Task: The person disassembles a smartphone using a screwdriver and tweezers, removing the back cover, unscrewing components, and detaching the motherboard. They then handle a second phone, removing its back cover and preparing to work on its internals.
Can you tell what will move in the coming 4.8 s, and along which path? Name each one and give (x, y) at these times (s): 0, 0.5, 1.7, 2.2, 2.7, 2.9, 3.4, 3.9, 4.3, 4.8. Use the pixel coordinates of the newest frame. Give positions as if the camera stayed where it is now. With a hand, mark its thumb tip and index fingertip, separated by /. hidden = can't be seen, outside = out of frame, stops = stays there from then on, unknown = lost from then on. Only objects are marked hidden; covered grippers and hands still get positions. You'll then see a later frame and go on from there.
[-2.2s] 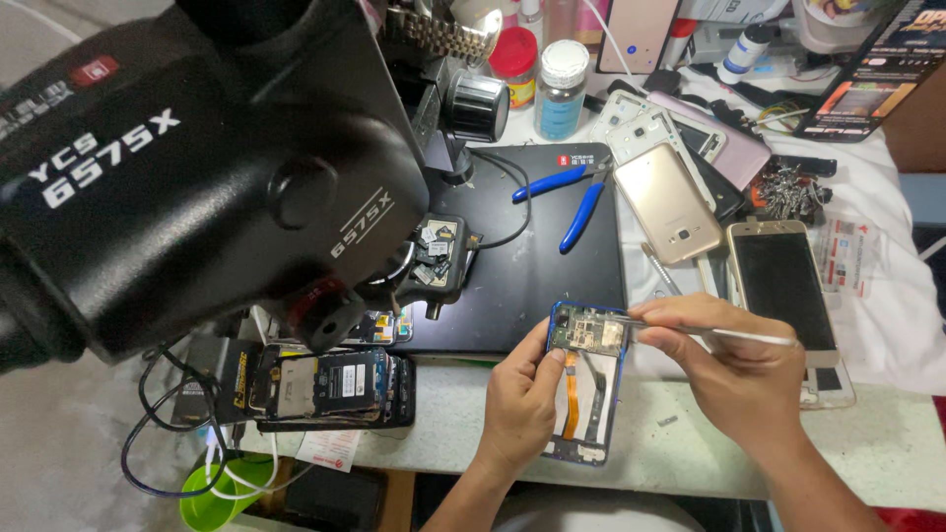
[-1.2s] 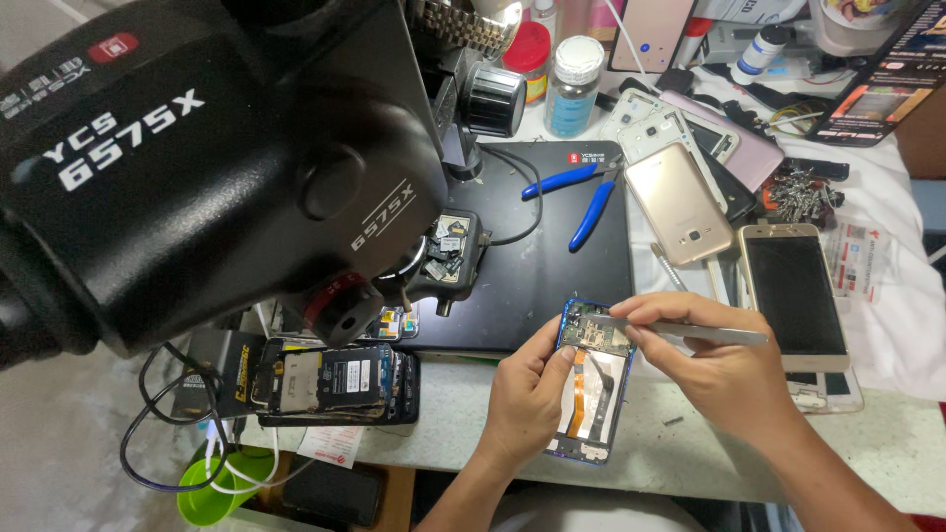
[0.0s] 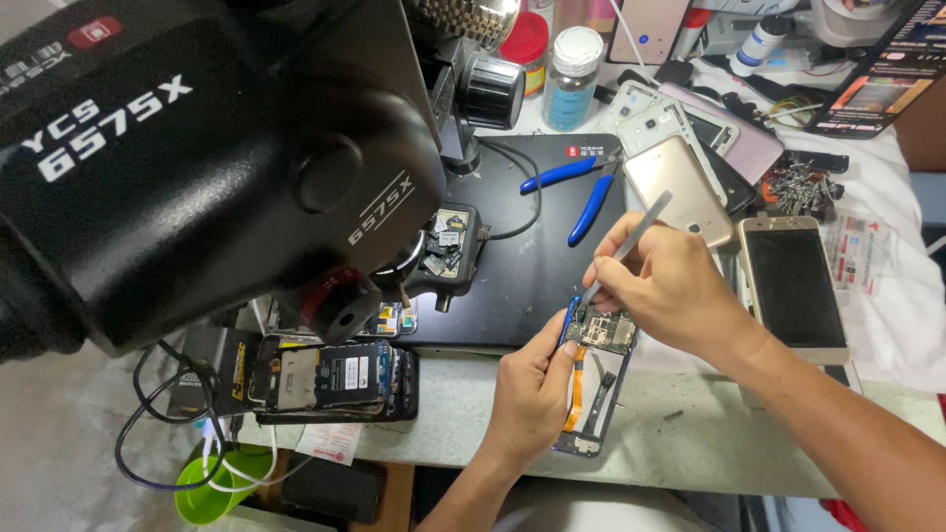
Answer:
metal tweezers: (625, 248) (622, 242) (662, 361) (648, 367) (662, 339) (657, 333) (632, 321) (666, 300) hidden hidden
left hand: (576, 342)/(586, 307) (574, 339)/(588, 307) (567, 343)/(580, 318) (571, 345)/(577, 325) (573, 349)/(577, 328) (573, 349)/(575, 329) (573, 350)/(576, 331) (572, 339)/(577, 320) stops
right hand: (602, 260)/(604, 267) (598, 253)/(601, 252) (621, 360)/(624, 338) (617, 365)/(616, 346) (619, 345)/(615, 326) (616, 341)/(610, 324) (601, 333)/(600, 325) (625, 311)/(624, 305) (642, 324)/(635, 288) (602, 352)/(610, 302)

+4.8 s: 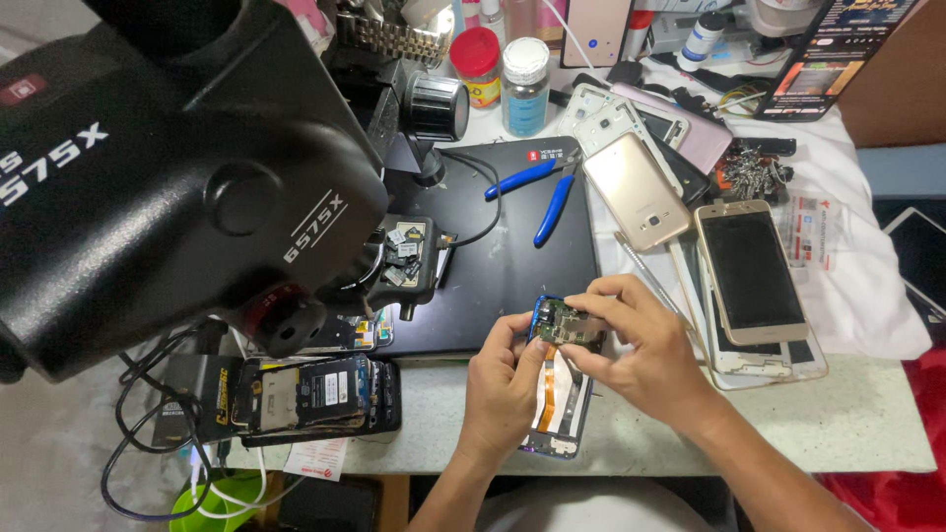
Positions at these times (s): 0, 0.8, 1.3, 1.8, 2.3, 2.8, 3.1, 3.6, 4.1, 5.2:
blue phone frame with ribbon cables: (556, 378) (559, 378) (559, 377) (558, 380) (557, 389) (575, 403) (581, 401) (579, 404) stops
green phone motherboard: (569, 324) (571, 327) (567, 330) (563, 329) (532, 337) (538, 349) stops
metal tweezers: hidden (607, 359) (608, 369) (606, 363) (626, 356) (644, 349) (646, 354) (636, 354) (643, 354) (630, 333)
left hand: (544, 339)/(546, 320) (547, 342)/(547, 320) (547, 344)/(545, 322) (545, 354)/(527, 299) (530, 367)/(513, 312) (538, 378)/(517, 328) (542, 381)/(515, 338) (538, 383)/(513, 339) (533, 381)/(508, 334) (538, 376)/(512, 327)
right hand: (569, 349)/(571, 300) (568, 352)/(572, 303) (564, 352)/(564, 303) (562, 357)/(557, 304) (589, 337)/(586, 307) (585, 351)/(573, 334) (583, 346)/(571, 329) (578, 346)/(569, 329) (578, 349)/(572, 328) (583, 323)/(572, 335)

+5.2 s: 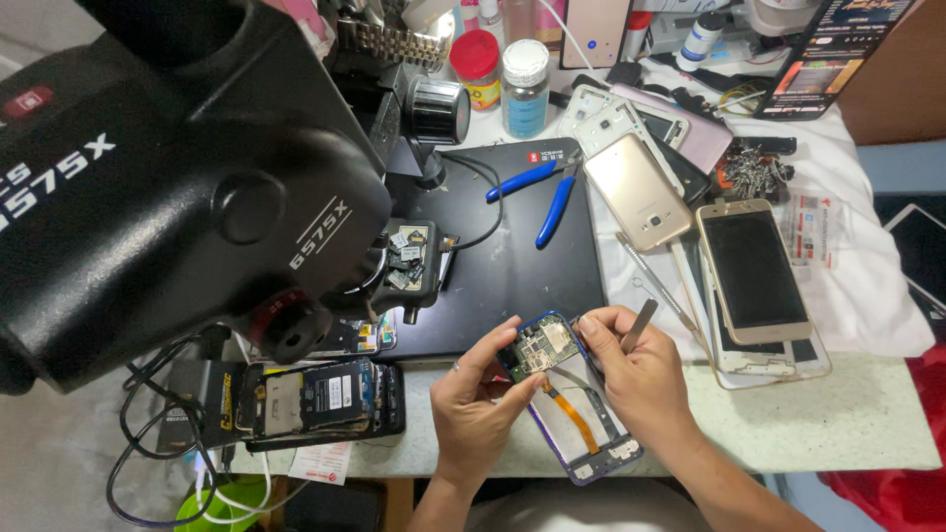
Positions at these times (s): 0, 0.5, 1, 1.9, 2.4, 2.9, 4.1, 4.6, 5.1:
blue phone frame with ribbon cables: (576, 402) (576, 408) (570, 397) (567, 397) (566, 399) (566, 410) (522, 447) stops
green phone motherboard: (538, 349) (537, 359) (534, 348) (533, 346) (536, 347) (538, 356) (591, 328) (582, 341) (564, 325)
metal tweezers: (633, 334) (664, 315) (685, 373) (643, 304) (622, 270) (602, 268) stops
black SIM card tray: hidden (593, 303) (632, 316) (734, 373) (789, 403) stops
left hand: (541, 378)/(514, 329) (540, 385)/(517, 336) (535, 376)/(512, 330) (531, 374)/(506, 326) (532, 376)/(512, 326) (529, 375)/(500, 319) (545, 398)/(551, 383) (538, 346)/(537, 312) (546, 329)/(540, 287)
right hand: (585, 325)/(574, 337) (612, 303)/(599, 311) (645, 350)/(644, 332) (755, 391)/(754, 347) (609, 316)/(602, 283) (556, 372)/(552, 325) (631, 346)/(614, 333) (613, 344)/(597, 337) (602, 328)/(593, 303)

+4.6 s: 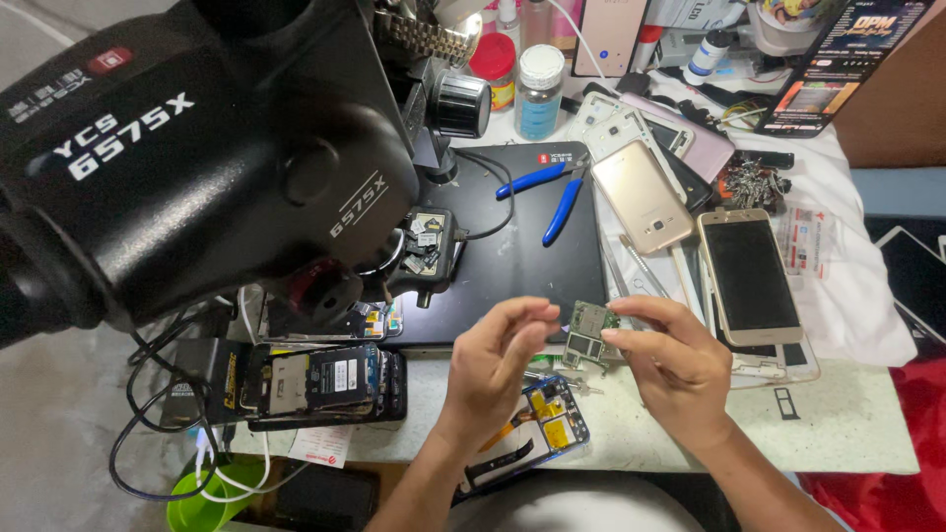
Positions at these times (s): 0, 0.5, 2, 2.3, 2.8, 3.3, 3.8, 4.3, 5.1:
green phone motherboard: (591, 334) (572, 319) (573, 311) (576, 318) (574, 313) (571, 311) (571, 311) (570, 313) (576, 318)
left hand: (549, 336)/(548, 305) (556, 322)/(551, 282) (557, 335)/(547, 289) (564, 340)/(563, 291) (560, 338)/(549, 290) (558, 339)/(544, 294) stops
right hand: (621, 339)/(607, 329) (609, 324)/(601, 299) (588, 330)/(595, 282) (586, 338)/(589, 280) (584, 333)/(598, 278) (583, 332)/(593, 279) (580, 334)/(590, 278) (578, 334)/(595, 282) (584, 342)/(596, 297)

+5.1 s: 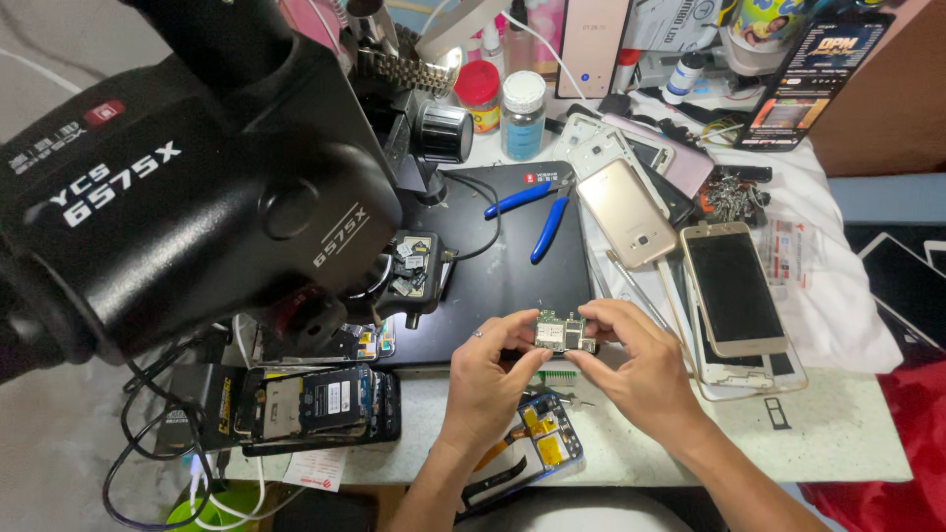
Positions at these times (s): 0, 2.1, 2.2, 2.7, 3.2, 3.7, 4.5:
gold smartphone with black screen: (735, 288) (735, 288) (735, 288) (725, 272) (752, 259) (792, 273) (530, 295)
left hand: (546, 355)/(535, 314) (593, 402)/(583, 373) (593, 401)/(583, 371) (603, 407)/(588, 372) (608, 418)/(590, 374) (609, 400)/(595, 364) (510, 304)/(520, 286)

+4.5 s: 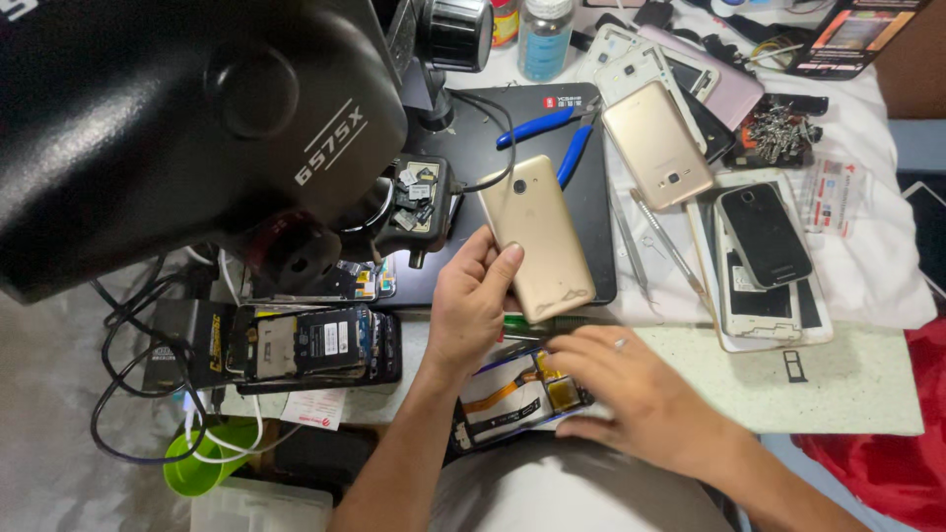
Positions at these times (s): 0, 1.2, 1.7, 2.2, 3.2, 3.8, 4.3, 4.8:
blue phone frame with ribbon cables: (523, 398) (916, 237) (863, 249) stops
gold smartphone with black screen: (537, 239) (548, 242) (555, 252) (584, 304) (567, 264) stops
left hand: (514, 248)/(526, 229) (530, 248)/(544, 231) (537, 259)/(546, 241) (576, 323)/(574, 278) (585, 288)/(530, 205) (585, 292)/(540, 213) (604, 307)/(552, 210) (602, 308)/(555, 212)
right hand: (565, 419)/(558, 357) (863, 287)/outside (840, 281)/(921, 270) (576, 391)/(610, 300) (614, 348)/(591, 287) (610, 340)/(592, 291) (615, 338)/(597, 293) (613, 340)/(596, 297)

